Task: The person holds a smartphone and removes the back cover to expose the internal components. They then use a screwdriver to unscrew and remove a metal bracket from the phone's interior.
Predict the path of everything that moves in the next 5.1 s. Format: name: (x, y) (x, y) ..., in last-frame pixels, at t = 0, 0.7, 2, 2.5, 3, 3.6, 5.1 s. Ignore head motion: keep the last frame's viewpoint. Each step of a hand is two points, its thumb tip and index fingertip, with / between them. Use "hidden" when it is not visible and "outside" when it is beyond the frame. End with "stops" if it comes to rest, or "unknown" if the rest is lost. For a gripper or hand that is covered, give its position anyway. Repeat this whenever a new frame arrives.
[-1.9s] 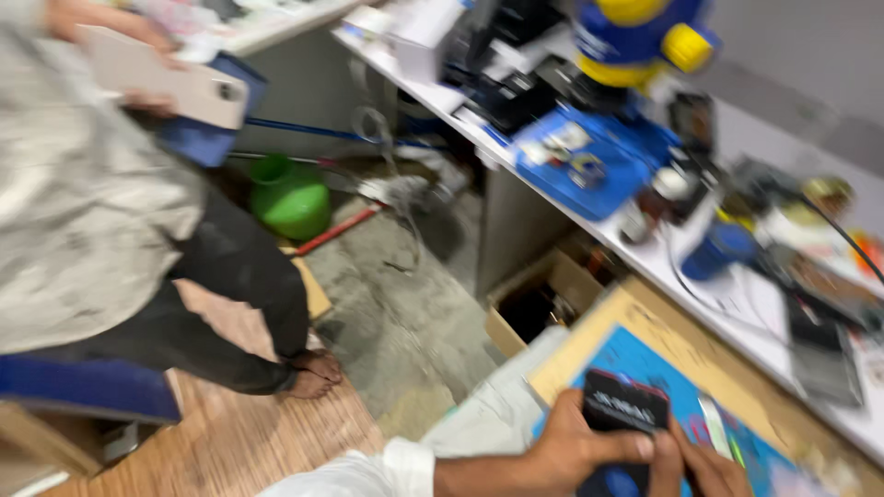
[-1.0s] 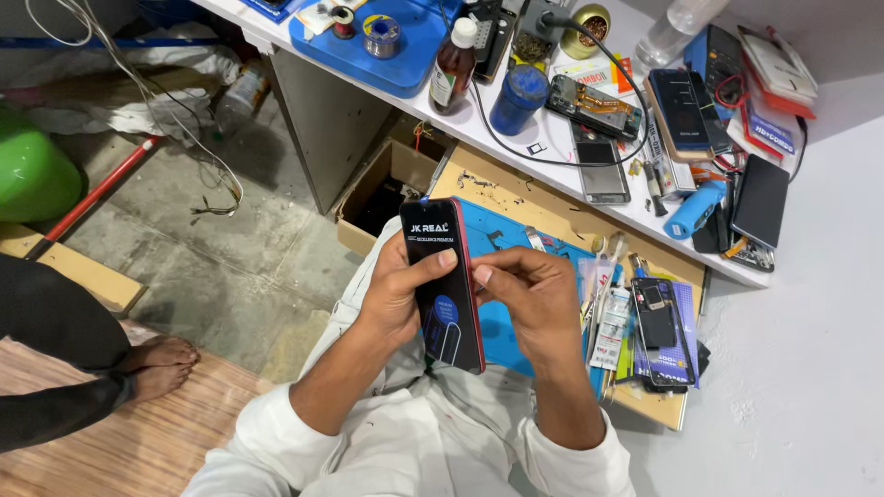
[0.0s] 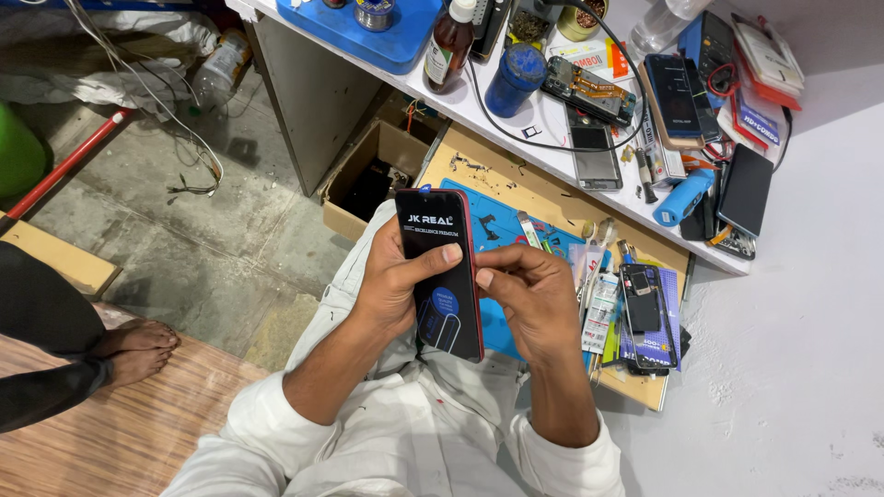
red-edged smartphone: (441, 275) (439, 274) (439, 279) (441, 284) (445, 286) (445, 297) (445, 294)
left hand: (454, 249)/(450, 220) (460, 252)/(451, 220) (460, 261)/(452, 227) (464, 274)/(456, 239) (469, 282)/(466, 258) (453, 271)/(469, 257) (461, 288)/(459, 262)
right hand: (483, 275)/(481, 260) (486, 282)/(482, 278) (480, 287)/(478, 288) (480, 290)/(490, 304) (484, 282)/(492, 299) (486, 273)/(480, 280) (477, 274)/(477, 280)

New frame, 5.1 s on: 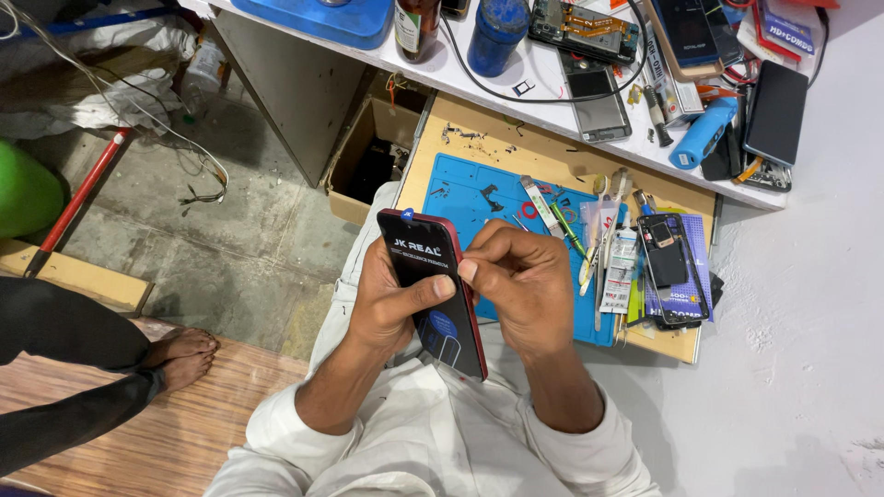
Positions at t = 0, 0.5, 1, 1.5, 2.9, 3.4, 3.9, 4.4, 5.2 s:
red-edged smartphone: (434, 293) (433, 296) (411, 262) (414, 252) (463, 242) (470, 244) (458, 241) (449, 255) (461, 293)
left hand: (447, 285)/(445, 256) (451, 290)/(450, 260) (413, 234)/(407, 213) (393, 225)/(401, 203) (457, 276)/(451, 226) (460, 285)/(457, 233) (448, 266)/(446, 225) (375, 221)/(485, 215) (392, 239)/(508, 261)
right hand: (465, 267)/(466, 272) (469, 272)/(470, 276) (455, 280)/(455, 247) (466, 274)/(469, 246) (448, 299)/(487, 244) (451, 305)/(478, 248) (461, 289)/(478, 254) (450, 334)/(486, 299) (532, 303)/(557, 258)

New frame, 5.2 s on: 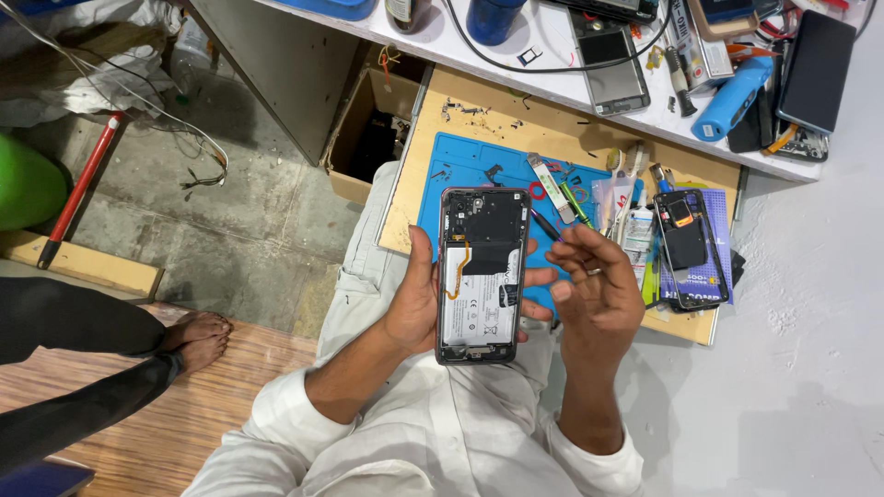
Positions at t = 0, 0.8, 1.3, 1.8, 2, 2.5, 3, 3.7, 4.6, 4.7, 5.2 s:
red-edged smartphone: (481, 276) (478, 286) (443, 231) (441, 225) (439, 227) (435, 228) (482, 257) (460, 262) (483, 247) stops
left hand: (404, 225)/(530, 238) (407, 232)/(522, 246) (394, 197)/(489, 191) (391, 198)/(477, 182) (387, 198)/(474, 180) (374, 194)/(472, 177) (423, 209)/(507, 234) (437, 241)/(487, 246) (455, 266)/(491, 282) (453, 274)/(485, 281) (397, 247)/(407, 241)
right hand: (557, 284)/(583, 232) (534, 247)/(520, 239) (551, 266)/(516, 275) (490, 294)/(480, 302) (494, 297)/(475, 298) (495, 302)/(477, 300) (498, 289)/(526, 270) (504, 306)/(507, 297) (538, 250)/(537, 240) (521, 230)/(523, 222) (491, 197)/(495, 193)

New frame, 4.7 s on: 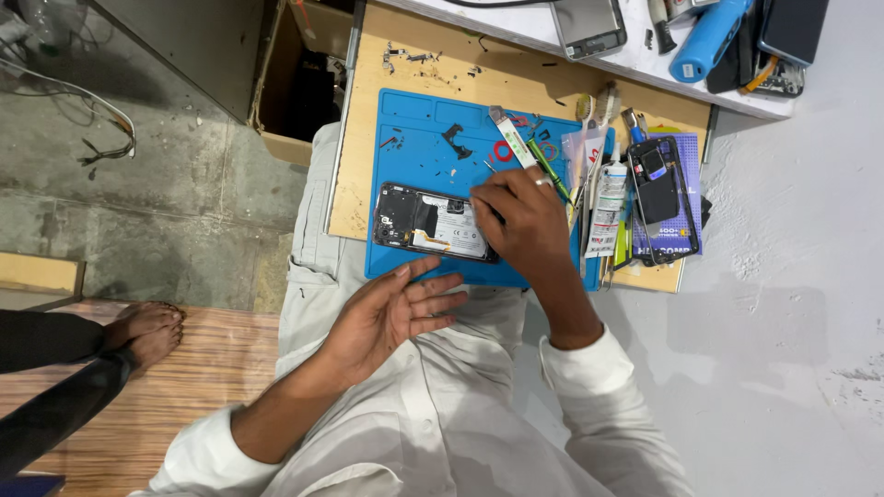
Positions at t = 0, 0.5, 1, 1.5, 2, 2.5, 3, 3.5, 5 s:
left hand: (402, 267)/(440, 265) (331, 246)/(343, 234) (475, 293)/(482, 262) (471, 283)/(478, 244) (466, 290)/(476, 243) (470, 293)/(476, 246) stops
right hand: (476, 203)/(476, 194) (437, 164)/(441, 159) (549, 218)/(552, 223) (503, 248)/(502, 241) (499, 243)/(497, 235) (511, 243)/(506, 234) (500, 243)/(504, 236) (508, 247)/(508, 238) (501, 244)/(503, 239)

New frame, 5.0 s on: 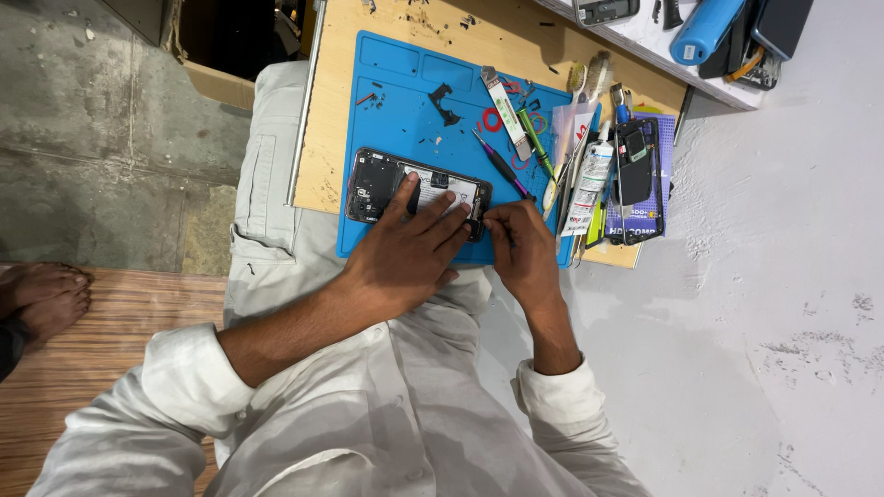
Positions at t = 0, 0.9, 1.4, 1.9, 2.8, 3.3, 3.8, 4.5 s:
green screwdriver: (536, 142) (536, 142) (536, 142) (536, 142) (536, 142) (602, 134) (534, 200) (530, 197)
right hand: (489, 221)/(492, 216) (486, 223)/(486, 211) (479, 234)/(478, 218) (477, 234)/(483, 209) (525, 187)/(535, 169) (570, 163)/(621, 126) (514, 202)/(572, 189) (510, 201)/(569, 187)

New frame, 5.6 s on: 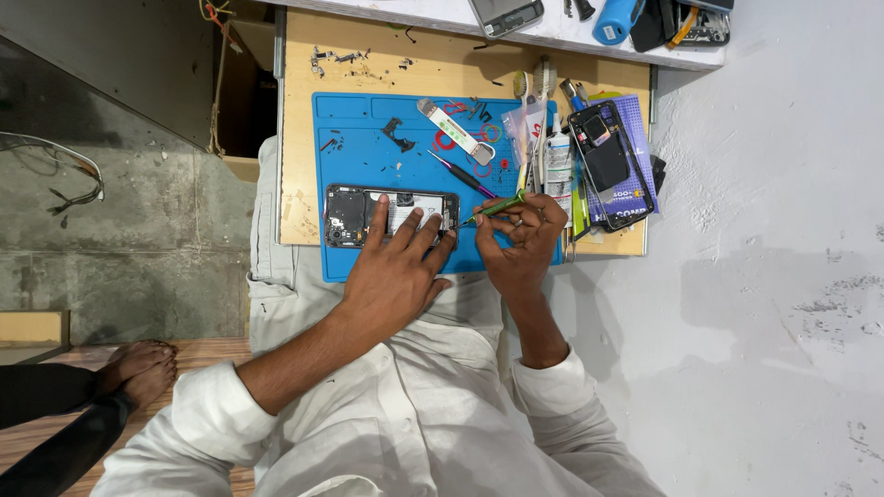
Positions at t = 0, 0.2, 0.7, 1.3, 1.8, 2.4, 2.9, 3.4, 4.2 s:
green screwdriver: (495, 210) (494, 211) (488, 217) (491, 222) (476, 220) (492, 226) (487, 224) (493, 222) (484, 220)
right hand: (481, 219)/(525, 195) (480, 220)/(521, 199) (478, 225)/(513, 207) (476, 227)/(512, 217) (473, 225)/(496, 211) (473, 225)/(508, 215) (473, 226)/(507, 211) (481, 225)/(515, 213) (469, 226)/(503, 216)

